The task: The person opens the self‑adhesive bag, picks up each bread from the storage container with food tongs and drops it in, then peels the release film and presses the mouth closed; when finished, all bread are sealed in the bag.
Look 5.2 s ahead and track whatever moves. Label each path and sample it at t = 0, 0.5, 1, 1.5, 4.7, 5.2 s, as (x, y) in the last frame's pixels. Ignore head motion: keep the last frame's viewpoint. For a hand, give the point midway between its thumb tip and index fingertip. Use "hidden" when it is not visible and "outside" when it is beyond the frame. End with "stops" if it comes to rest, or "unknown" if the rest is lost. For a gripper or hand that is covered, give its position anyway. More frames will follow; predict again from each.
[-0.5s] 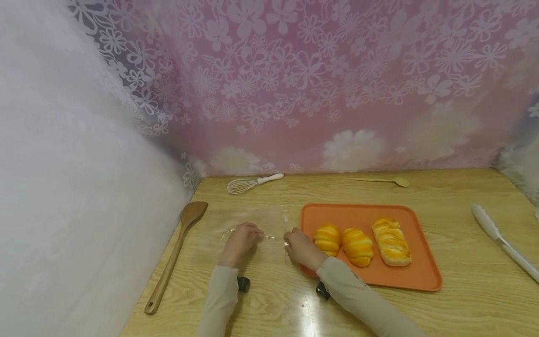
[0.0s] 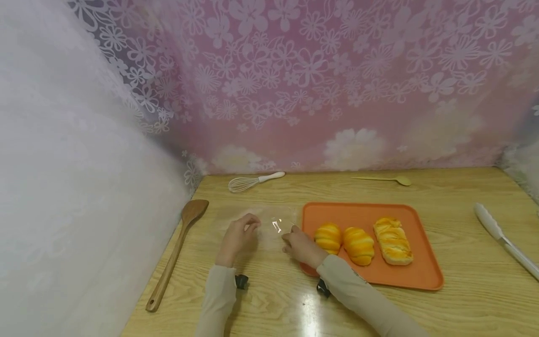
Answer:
white-tipped metal food tongs: (524, 250) (524, 250) (524, 250) (524, 250) hidden (456, 279)
left hand: (265, 224) (259, 219) (260, 224) (258, 216) (260, 220) (262, 219)

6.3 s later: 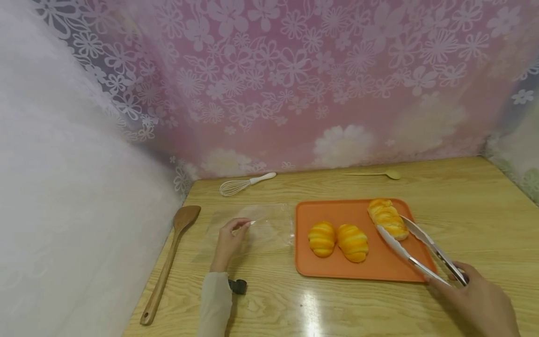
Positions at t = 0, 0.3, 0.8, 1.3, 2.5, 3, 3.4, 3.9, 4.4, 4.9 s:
clear plastic bag: (251, 229) (250, 229) (249, 230) (246, 231) (244, 230) stops
white-tipped metal food tongs: (424, 255) (419, 251) (382, 240) (339, 239) (300, 236) (292, 234) (289, 236) (289, 236) (287, 231) (280, 231)
rectangular glazed bread: (387, 220) (384, 215) (339, 210) (297, 227) (268, 234) (258, 231) (255, 233) (256, 233) (252, 227) (251, 229)
right hand: (447, 270) (442, 263) (404, 250) (360, 245) (323, 237) (314, 235) (310, 237) (309, 238) (308, 233) (302, 233)

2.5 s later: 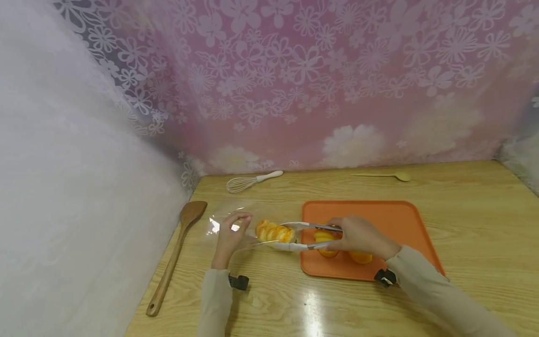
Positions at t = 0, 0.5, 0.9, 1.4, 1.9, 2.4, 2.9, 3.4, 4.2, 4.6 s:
white-tipped metal food tongs: (307, 236) (299, 233) (295, 235) (295, 235) (294, 230) (287, 230) (288, 231) (284, 230) (280, 228) (279, 231)
rectangular glazed bread: (275, 232) (264, 229) (261, 231) (262, 231) (259, 225) (257, 227) (255, 227) stops
left hand: (258, 218) (265, 219) (265, 220) (268, 217) (269, 217) (272, 218) (269, 216) (271, 217) stops
right hand: (330, 238) (321, 235) (317, 237) (316, 238) (315, 233) (308, 233) (308, 233) (305, 229) (301, 229) (300, 231)

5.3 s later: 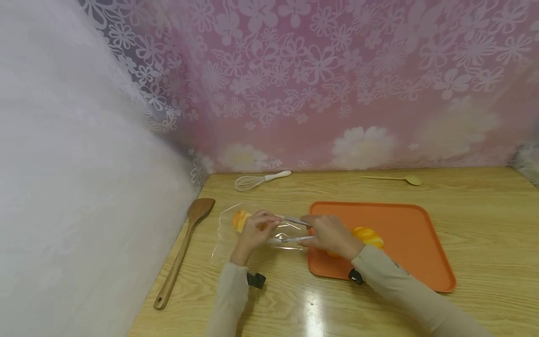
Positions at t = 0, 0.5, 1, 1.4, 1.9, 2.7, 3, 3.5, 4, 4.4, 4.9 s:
white-tipped metal food tongs: (283, 230) (282, 230) (292, 230) (287, 227) (285, 228) (295, 234) (303, 234) (310, 229) (355, 229) (398, 248) (413, 265)
left hand: (286, 222) (285, 221) (283, 219) (286, 219) (290, 221) (285, 221) (286, 222) (284, 221) (269, 218) (272, 223) (272, 222)
right hand: (304, 232) (304, 232) (313, 233) (313, 229) (308, 230) (316, 236) (323, 237) (331, 232) (374, 236) (423, 259) (440, 282)

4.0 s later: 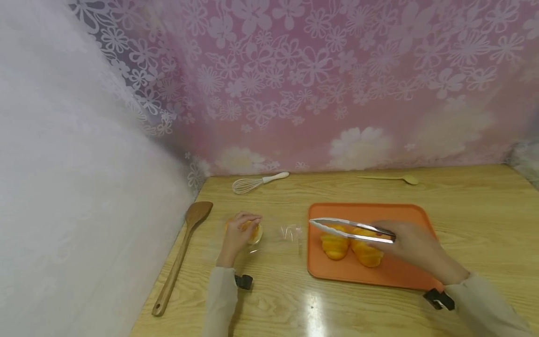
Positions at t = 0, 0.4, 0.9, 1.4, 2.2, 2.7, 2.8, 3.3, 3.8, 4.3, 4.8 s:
white-tipped metal food tongs: (353, 230) (396, 248) (412, 266) (406, 273) (405, 264) (359, 254) (354, 251) (345, 243) (342, 231) (339, 235) (330, 232)
striped yellow croissant: (367, 248) (367, 248) (367, 248) (367, 246) (367, 236) (318, 239) (314, 240) (307, 243) (303, 236) (299, 240) (294, 236)
right hand: (372, 237) (422, 260) (439, 282) (431, 288) (428, 278) (385, 263) (380, 259) (369, 245) (363, 230) (357, 232) (351, 230)

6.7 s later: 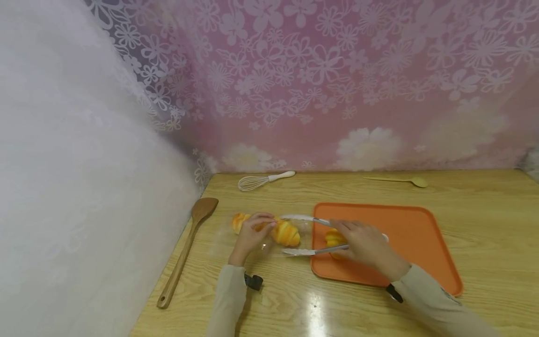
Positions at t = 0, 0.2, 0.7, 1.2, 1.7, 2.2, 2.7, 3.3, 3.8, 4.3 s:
white-tipped metal food tongs: (316, 236) (319, 236) (326, 234) (336, 239) (329, 237) (327, 241) (322, 244) (323, 239) (328, 233) (327, 233)
right hand: (337, 237) (340, 239) (349, 238) (358, 243) (351, 242) (348, 245) (342, 248) (343, 242) (349, 235) (349, 234)

